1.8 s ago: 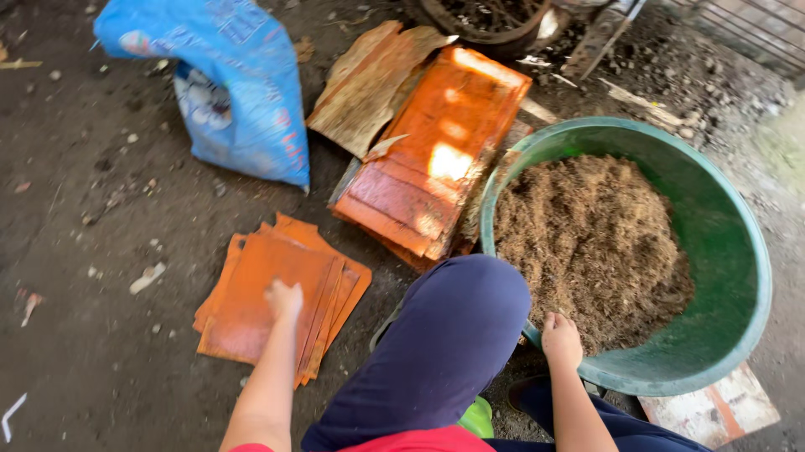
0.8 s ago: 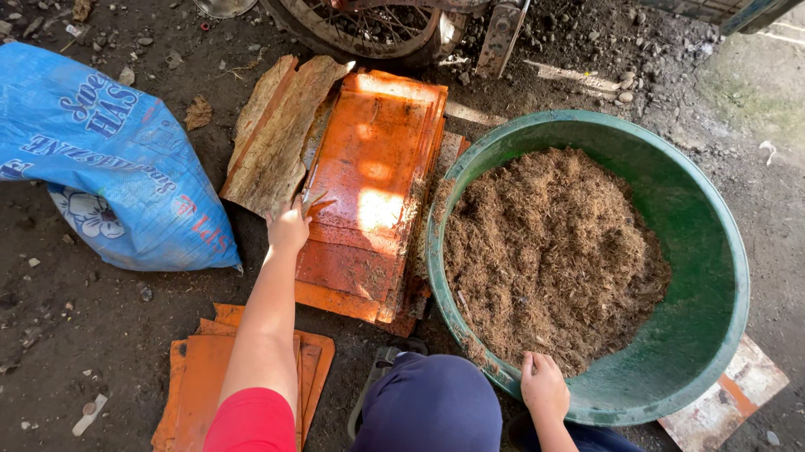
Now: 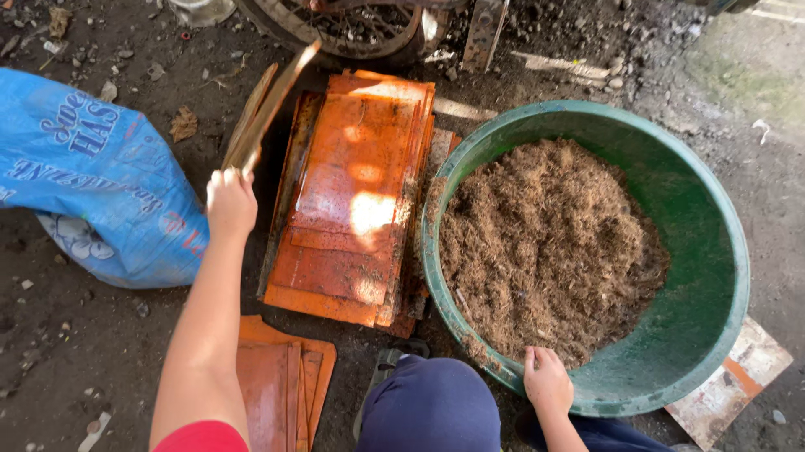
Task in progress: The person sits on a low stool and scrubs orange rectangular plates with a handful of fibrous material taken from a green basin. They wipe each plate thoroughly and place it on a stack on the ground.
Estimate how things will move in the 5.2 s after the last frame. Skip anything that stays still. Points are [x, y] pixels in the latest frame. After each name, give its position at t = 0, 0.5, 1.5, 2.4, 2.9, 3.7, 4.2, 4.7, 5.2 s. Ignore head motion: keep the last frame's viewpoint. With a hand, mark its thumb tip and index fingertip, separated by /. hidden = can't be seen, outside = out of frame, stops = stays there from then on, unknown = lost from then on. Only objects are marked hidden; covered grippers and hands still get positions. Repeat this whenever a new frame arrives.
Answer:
orange rectangular plate: [351, 191] [351, 191] [351, 191] [351, 191] [362, 188] [398, 177] [439, 193] [442, 184] [474, 193]
large torn brown sheet: [264, 110] [196, 130] [210, 194] stops
small brown sheet scrap: [249, 163] [77, 145] [133, 288] stops
left hand: [250, 167]/[239, 170] [82, 143]/[101, 161] [316, 207]/[299, 203] [372, 216]/[340, 201] [414, 221]/[397, 207] [457, 232]/[483, 204] [436, 190]/[413, 174] [440, 221]/[432, 211] [465, 180]/[464, 164]
right hand: [530, 350]/[531, 352] [531, 340]/[534, 343] [535, 339]/[539, 342] [534, 341]/[536, 344] [536, 342]/[537, 345] [531, 334]/[532, 338] [528, 336]/[528, 339] [531, 330]/[531, 338] [528, 306]/[529, 301]

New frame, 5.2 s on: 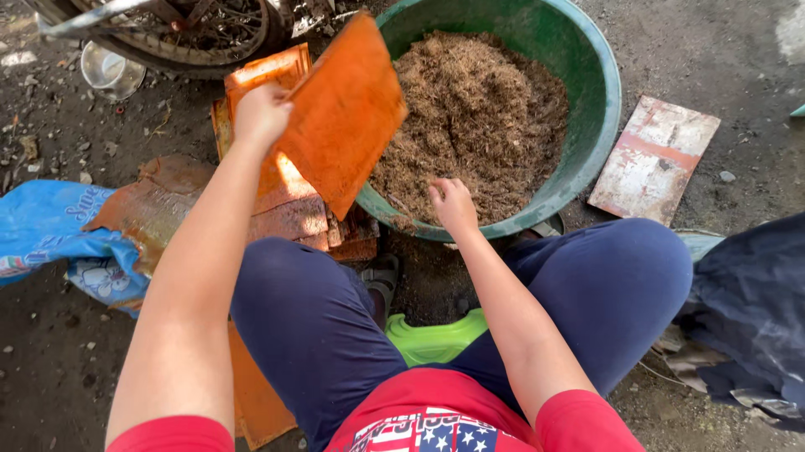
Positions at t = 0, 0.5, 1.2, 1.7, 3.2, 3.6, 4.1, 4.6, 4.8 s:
orange rectangular plate: [342, 113] [412, 158] [416, 141] [371, 175] [383, 196] [382, 197] [385, 196] [390, 178] [404, 170]
handful of brown fiber: hidden hidden hidden hidden [344, 158] [424, 142] [439, 146] [426, 125] [397, 91]
left hand: [295, 98]/[292, 86] [388, 140]/[399, 138] [366, 128]/[368, 121] [316, 165]/[316, 171] [332, 191]/[330, 195] [344, 193]/[341, 196] [343, 196]/[342, 196] [360, 167]/[358, 165] [374, 151]/[366, 149]
right hand: [428, 185]/[431, 182] [439, 178]/[464, 151] [465, 125]/[476, 120] [464, 237]/[459, 210] [343, 166]/[347, 155] [417, 142]/[416, 139] [430, 142]/[434, 143] [417, 121]/[423, 120] [393, 94]/[402, 86]

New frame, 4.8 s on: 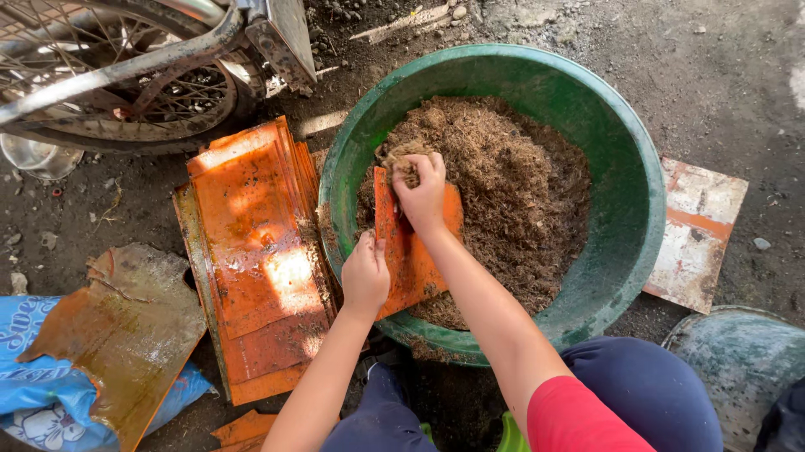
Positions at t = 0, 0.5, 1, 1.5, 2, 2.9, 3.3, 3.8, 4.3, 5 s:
orange rectangular plate: [413, 245] [416, 226] [434, 236] [421, 219] [415, 226] [400, 225] [344, 224] [320, 218] [349, 223] [383, 232]
handful of brown fiber: [402, 166] [439, 224] [418, 166] [418, 225] [415, 276] [398, 254] [462, 223] [450, 281] [407, 222] [374, 210]
left hand: [382, 240]/[371, 233] [381, 236]/[378, 228] [413, 245]/[409, 229] [365, 225]/[379, 226] [361, 228]/[356, 232] [353, 250]/[350, 242] [278, 275]/[277, 262] [255, 273]/[246, 260] [290, 270]/[289, 255] [318, 273]/[319, 258]
right hand: [398, 169]/[408, 160] [427, 223]/[433, 218] [405, 177]/[413, 168] [412, 214]/[422, 214] [398, 284]/[406, 269] [382, 264]/[398, 241] [448, 225]/[459, 212] [429, 306]/[431, 277] [396, 240]/[403, 208] [357, 215]/[372, 190]

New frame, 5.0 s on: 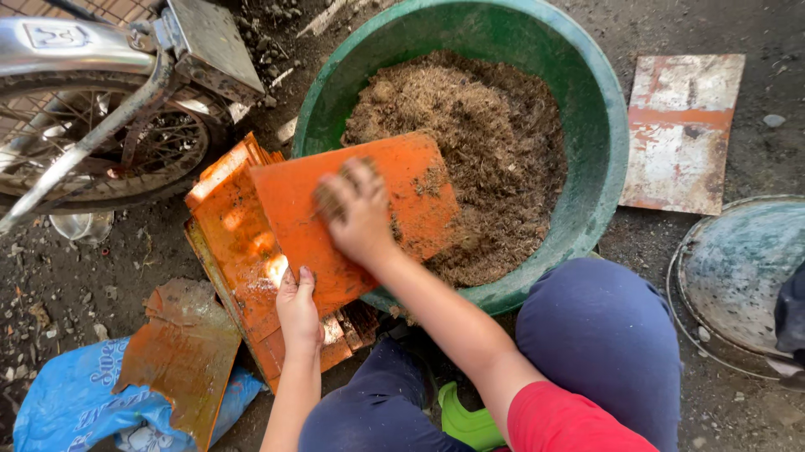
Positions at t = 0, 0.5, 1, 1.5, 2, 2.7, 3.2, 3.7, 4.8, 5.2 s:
orange rectangular plate: [356, 216] [341, 216] [321, 207] [336, 202] [343, 239] [352, 245] [364, 244] [361, 247] [366, 247] [371, 248]
handful of brown fiber: [335, 198] [401, 190] [366, 207] hidden hidden [445, 246] [333, 227] [360, 228] [416, 205] [365, 191]
left hand: [304, 269]/[304, 255] [296, 270]/[296, 259] [278, 271]/[281, 267] [289, 273]/[287, 260] [292, 246]/[273, 225] [312, 254]/[307, 233] [294, 244]/[303, 239] [302, 249]/[302, 245] [303, 252]/[304, 246] [336, 264]/[317, 243]
right hand: [320, 208]/[327, 181] [390, 194]/[396, 172] [356, 214]/[378, 175] [432, 226]/[445, 191] [460, 255]/[445, 225] [442, 258]/[439, 249] [325, 236]/[323, 210] [355, 230]/[352, 216] [409, 215]/[410, 203] [357, 182]/[361, 164]

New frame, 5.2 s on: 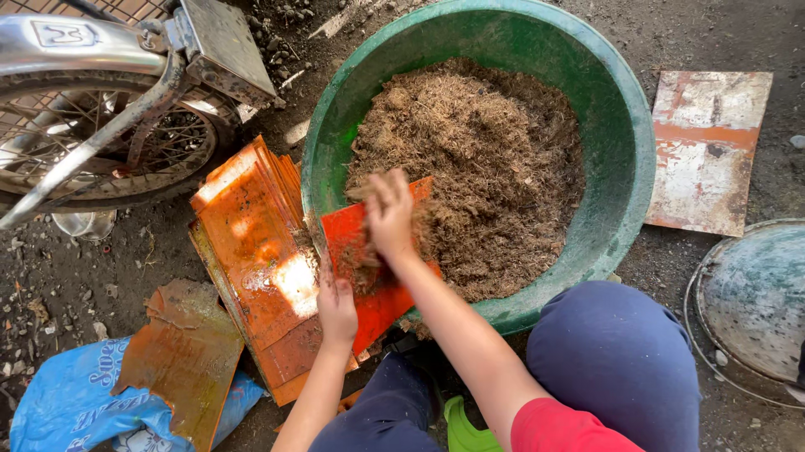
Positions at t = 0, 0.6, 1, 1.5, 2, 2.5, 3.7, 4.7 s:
orange rectangular plate: [380, 260] [376, 260] [384, 256] [387, 243] [373, 244] [374, 247] [372, 256] [378, 254]
left hand: [344, 276]/[325, 253] [341, 275]/[320, 252] [336, 271]/[335, 252] [310, 241]/[340, 227] [281, 253]/[314, 231] [285, 256]/[323, 230] [304, 267]/[325, 259] [313, 269]/[323, 258]
right hand: [368, 191]/[372, 173] [366, 215]/[365, 187] [419, 196]/[426, 180] [350, 237]/[340, 208] [388, 222]/[391, 203] [392, 267]/[380, 234] [386, 229]/[382, 198] [461, 237]/[468, 206]

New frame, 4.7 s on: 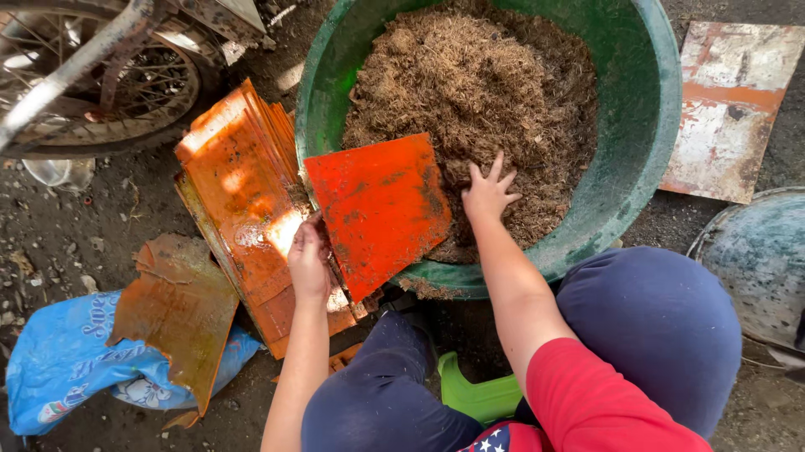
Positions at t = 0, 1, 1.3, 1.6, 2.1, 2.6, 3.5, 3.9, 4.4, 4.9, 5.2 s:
orange rectangular plate: [377, 211] [384, 199] [384, 196] [382, 203] [383, 199] [382, 196] [373, 214] [368, 200] [406, 192] stops
handful of brown fiber: hidden [357, 213] [368, 218] [338, 138] [343, 157] [381, 262] [366, 232] [470, 167] [449, 179] [414, 193] [482, 146]
left hand: [309, 225]/[320, 213] [321, 215]/[331, 196] [325, 213]/[337, 193] [330, 211]/[334, 196] [332, 213]/[338, 194] [307, 226]/[338, 199] [331, 234]/[321, 220] [318, 237]/[299, 228] [365, 225]/[352, 214] [369, 232]/[359, 221] [375, 231]/[366, 220]
right hand: [463, 196]/[471, 163] [359, 219]/[361, 198] [371, 228]/[368, 208] [338, 151]/[337, 126] [342, 173]/[336, 151] [384, 273]/[371, 258] [374, 234]/[370, 211] [478, 162]/[473, 154] [452, 185]/[448, 177] [426, 192]/[414, 188] [483, 146]/[483, 134]

